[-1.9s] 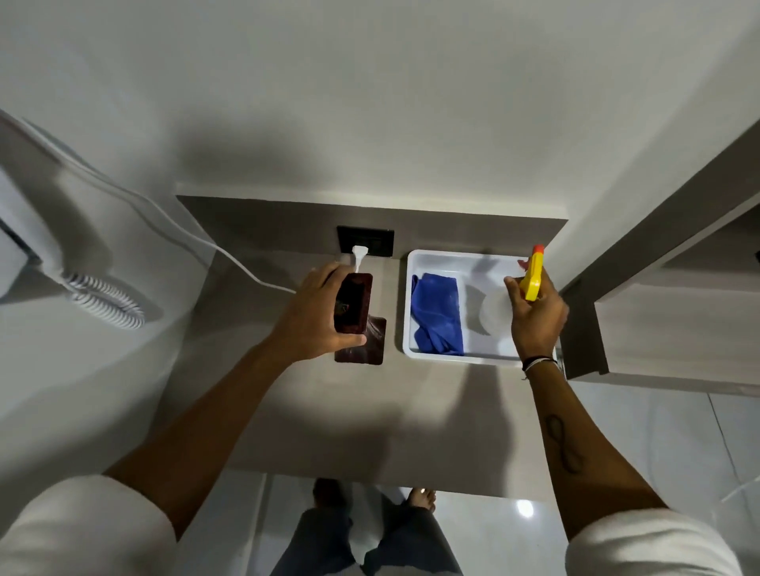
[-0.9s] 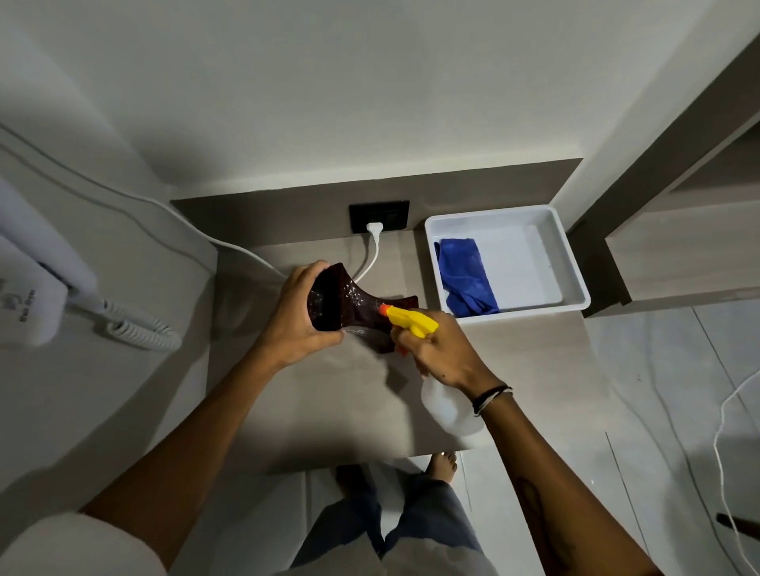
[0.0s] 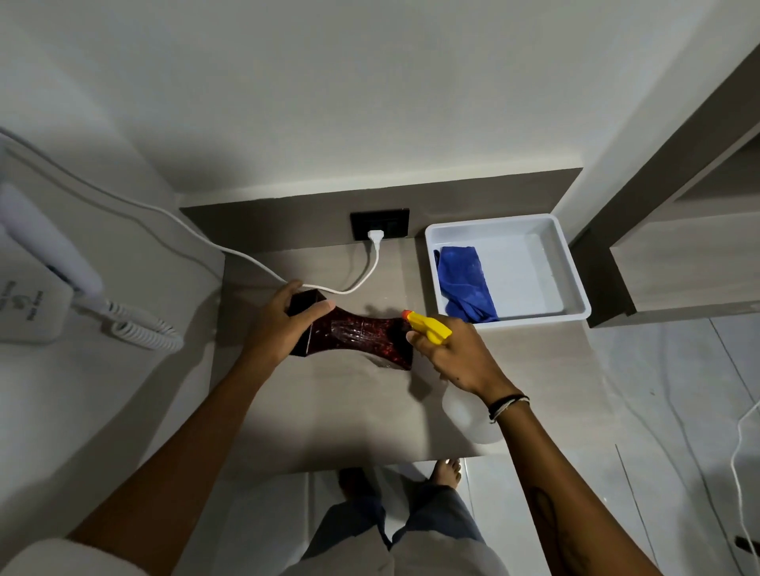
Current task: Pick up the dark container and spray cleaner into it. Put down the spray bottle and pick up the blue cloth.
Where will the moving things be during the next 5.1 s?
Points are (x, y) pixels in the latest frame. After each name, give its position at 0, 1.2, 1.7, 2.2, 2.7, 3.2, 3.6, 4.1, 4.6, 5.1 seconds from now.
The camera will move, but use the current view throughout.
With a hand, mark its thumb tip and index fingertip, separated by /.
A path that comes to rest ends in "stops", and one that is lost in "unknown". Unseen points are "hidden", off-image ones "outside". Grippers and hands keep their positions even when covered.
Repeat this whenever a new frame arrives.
dark red hourglass-shaped vase: (353, 333) (351, 324) (352, 337) (359, 332) (352, 329) (373, 325) (389, 316) (395, 312) stops
spray bottle with yellow nozzle: (461, 386) (431, 392) (444, 392) (464, 397) (428, 386) (520, 350) (535, 252) (525, 257) stops
blue cloth: (464, 285) (464, 285) (464, 285) (464, 285) (464, 285) (464, 285) (464, 285) (464, 285) (464, 285) (453, 269)
left hand: (333, 303)/(310, 284) (329, 311)/(308, 316) (332, 309)/(319, 304) (341, 347)/(326, 308) (330, 309)/(307, 324) (372, 318)/(338, 305) (392, 346)/(365, 283) (399, 345)/(376, 285) (408, 345)/(381, 275) (402, 340)/(380, 272)
right hand: (410, 332)/(416, 339) (374, 356)/(378, 356) (393, 350)/(401, 353) (407, 355)/(415, 361) (378, 352)/(391, 354) (493, 290)/(497, 291) (543, 212)/(553, 201) (525, 227)/(550, 204) (451, 291)/(461, 252) (444, 289)/(448, 253)

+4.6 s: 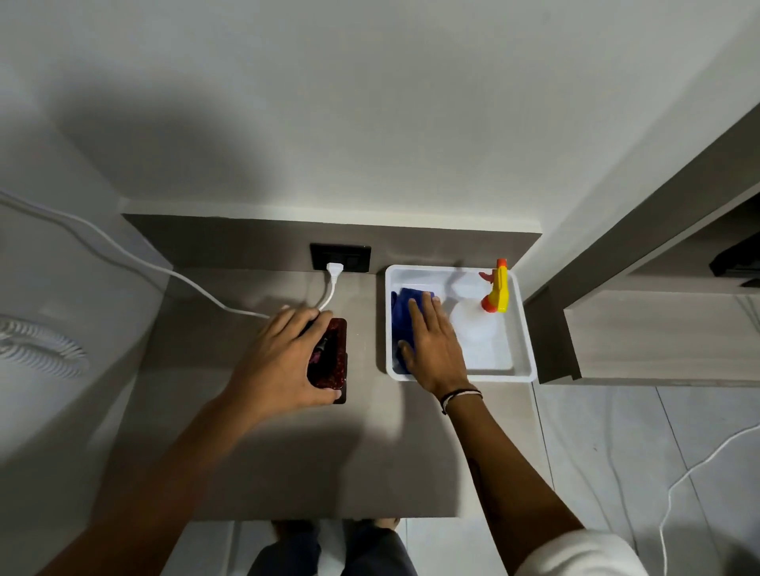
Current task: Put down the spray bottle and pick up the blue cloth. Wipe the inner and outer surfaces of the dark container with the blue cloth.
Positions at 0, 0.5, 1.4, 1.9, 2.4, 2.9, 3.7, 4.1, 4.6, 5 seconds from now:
dark red hourglass-shaped vase: (331, 359) (329, 357) (255, 376) (259, 374) (270, 374) (277, 388) (274, 389) (276, 387) (279, 388) (287, 396)
blue cloth: (407, 323) (408, 313) (305, 376) (301, 382) (271, 383) (349, 404) (321, 384) (323, 383) (341, 394) (353, 402)
left hand: (341, 398)/(326, 317) (336, 391)/(325, 314) (239, 419)/(222, 342) (249, 415)/(240, 339) (253, 412)/(243, 336) (244, 382)/(229, 348) (255, 434)/(246, 362) (254, 432)/(242, 357) (253, 430)/(241, 360) (252, 378)/(226, 330)
right hand: (401, 339)/(416, 299) (397, 332)/(405, 296) (326, 401)/(310, 350) (311, 405)/(304, 345) (283, 405)/(276, 341) (361, 395)/(362, 350) (336, 411)/(326, 356) (336, 414)/(329, 358) (355, 407)/(347, 355) (363, 396)/(354, 360)

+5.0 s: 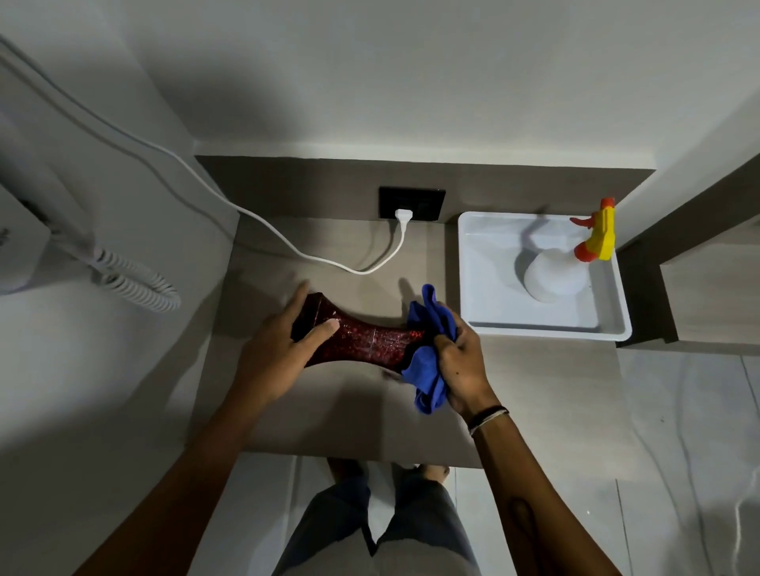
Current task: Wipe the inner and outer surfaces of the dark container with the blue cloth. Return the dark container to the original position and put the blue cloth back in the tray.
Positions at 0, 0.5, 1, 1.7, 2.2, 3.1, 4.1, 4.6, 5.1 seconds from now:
dark red hourglass-shaped vase: (366, 342) (349, 337) (383, 337) (345, 339) (360, 339) (357, 333) (374, 323) (393, 314) (395, 316)
blue cloth: (429, 353) (394, 335) (337, 343) (379, 339) (427, 360) (372, 343) (454, 342) (479, 262) (481, 267)
left hand: (336, 320)/(306, 273) (337, 373)/(315, 303) (336, 372)/(317, 309) (329, 381)/(300, 307) (336, 331)/(302, 275) (347, 372)/(328, 300) (353, 356)/(351, 276) (386, 353)/(381, 270) (397, 359)/(381, 264)
right hand: (440, 347)/(430, 310) (404, 345)/(412, 285) (352, 376)/(342, 309) (393, 366)/(382, 314) (433, 353)/(423, 311) (381, 376)/(382, 305) (470, 357)/(464, 299) (486, 275)/(491, 231) (469, 291)/(484, 249)

